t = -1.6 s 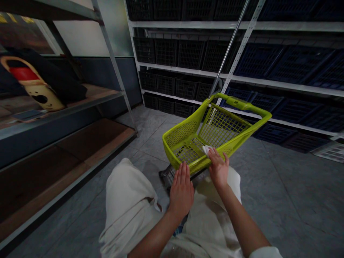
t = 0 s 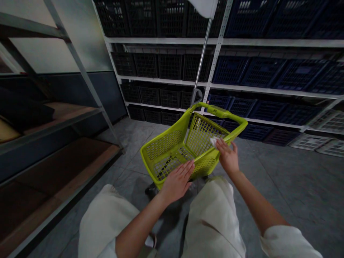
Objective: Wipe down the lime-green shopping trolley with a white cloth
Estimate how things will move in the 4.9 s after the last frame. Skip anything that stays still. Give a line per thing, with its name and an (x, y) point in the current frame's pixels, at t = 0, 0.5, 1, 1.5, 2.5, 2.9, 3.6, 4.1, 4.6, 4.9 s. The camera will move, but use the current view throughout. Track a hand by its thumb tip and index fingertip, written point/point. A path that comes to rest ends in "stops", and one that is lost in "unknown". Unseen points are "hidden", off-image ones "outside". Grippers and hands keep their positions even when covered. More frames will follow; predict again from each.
lime-green shopping trolley: (187, 149) (187, 144) (183, 141) (185, 140) (186, 145) (189, 153) stops
white cloth: (214, 141) (223, 133) (216, 134) (200, 138) (187, 148) (205, 149) (195, 156) (214, 149) (213, 150) (184, 159)
left hand: (191, 181)/(195, 165) (185, 175)/(190, 161) (173, 169)/(178, 156) (180, 160)/(178, 146) (185, 166)/(180, 152) (188, 177)/(182, 160) stops
right hand: (222, 152)/(213, 142) (233, 142)/(223, 134) (225, 146)/(216, 135) (206, 152)/(197, 140) (199, 158)/(188, 149) (213, 163)/(204, 150) (204, 169)/(194, 157) (222, 164)/(212, 150) (223, 164)/(212, 150) (194, 174)/(184, 161)

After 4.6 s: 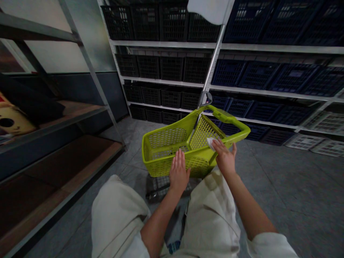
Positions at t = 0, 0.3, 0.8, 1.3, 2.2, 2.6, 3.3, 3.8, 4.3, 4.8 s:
white cloth: (211, 142) (185, 150) (207, 144) (212, 142) (213, 141) (184, 151) (183, 151) (205, 144) (209, 143) (185, 152)
right hand: (219, 154)/(209, 142) (194, 162)/(185, 151) (212, 157)/(206, 145) (219, 152)/(211, 143) (219, 151)/(212, 142) (194, 161)/(183, 152) (191, 163)/(181, 153) (211, 157)/(203, 144) (218, 155)/(208, 144) (189, 162)/(179, 152)

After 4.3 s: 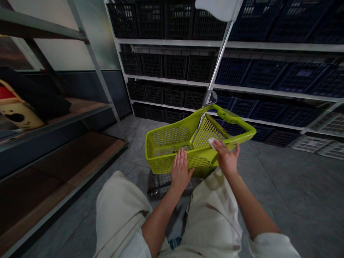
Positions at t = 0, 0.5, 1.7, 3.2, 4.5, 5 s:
white cloth: (212, 142) (188, 150) (218, 140) (202, 154) (219, 142) (213, 144)
left hand: (193, 167)/(185, 150) (188, 168)/(185, 151) (194, 169)/(187, 152) (197, 175)/(196, 158) stops
right hand: (222, 154)/(211, 143) (191, 161)/(182, 150) (228, 152)/(219, 141) (214, 166)/(202, 155) (226, 154)/(217, 143) (224, 157)/(214, 146)

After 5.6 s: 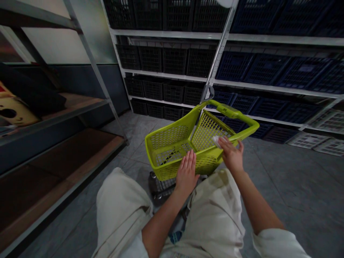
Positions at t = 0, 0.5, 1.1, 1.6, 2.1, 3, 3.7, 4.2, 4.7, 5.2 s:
white cloth: (216, 140) (205, 145) (200, 147) (196, 149) (204, 146) (220, 139) (214, 142) stops
right hand: (225, 151)/(216, 141) (217, 157)/(205, 147) (212, 159)/(200, 149) (205, 164)/(193, 153) (210, 158)/(201, 146) (226, 150)/(219, 140) (222, 155)/(213, 143) (224, 153)/(216, 141) stops

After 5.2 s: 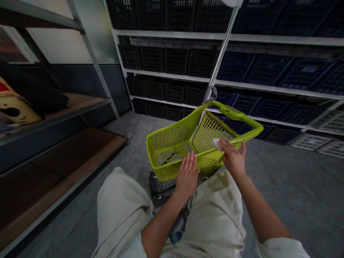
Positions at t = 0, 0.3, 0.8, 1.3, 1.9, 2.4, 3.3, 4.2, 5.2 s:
lime-green shopping trolley: (196, 145) (196, 144) (196, 145) (196, 145) (196, 145) (196, 145) (197, 145) (197, 145) (190, 151)
white cloth: (217, 143) (197, 150) (206, 148) (208, 146) (202, 148) (211, 144) (209, 146) (205, 149) (220, 143)
left hand: (199, 170)/(195, 155) (198, 170)/(196, 155) (199, 170)/(196, 155) (200, 170)/(197, 155) (200, 170)/(197, 155) (201, 170)/(197, 155) (199, 170)/(196, 155) (201, 170)/(198, 155) (194, 176)/(192, 160)
right hand: (225, 154)/(216, 143) (206, 165)/(196, 153) (212, 161)/(202, 149) (216, 160)/(207, 147) (212, 161)/(202, 149) (220, 158)/(211, 145) (222, 159)/(211, 148) (212, 162)/(203, 149) (228, 159)/(220, 145)

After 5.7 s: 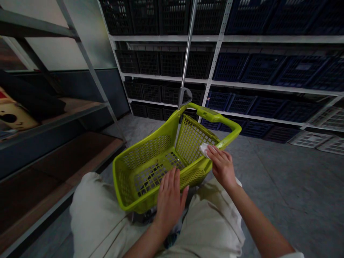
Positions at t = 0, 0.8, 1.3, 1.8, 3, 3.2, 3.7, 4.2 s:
lime-green shopping trolley: (171, 159) (170, 163) (167, 159) (164, 158) stops
white cloth: (204, 149) (226, 132) (219, 136) (214, 141) (220, 132) (222, 133) (214, 143) hidden
left hand: (184, 186)/(178, 170) (215, 177)/(216, 156) (207, 181)/(207, 157) (201, 180)/(203, 157) stops
right hand: (215, 161)/(205, 150) (233, 141)/(225, 134) (228, 144)/(219, 136) (222, 148)/(211, 139) (224, 137)/(219, 133) (225, 135)/(222, 127) (213, 154)/(201, 145) (218, 148)/(207, 139)

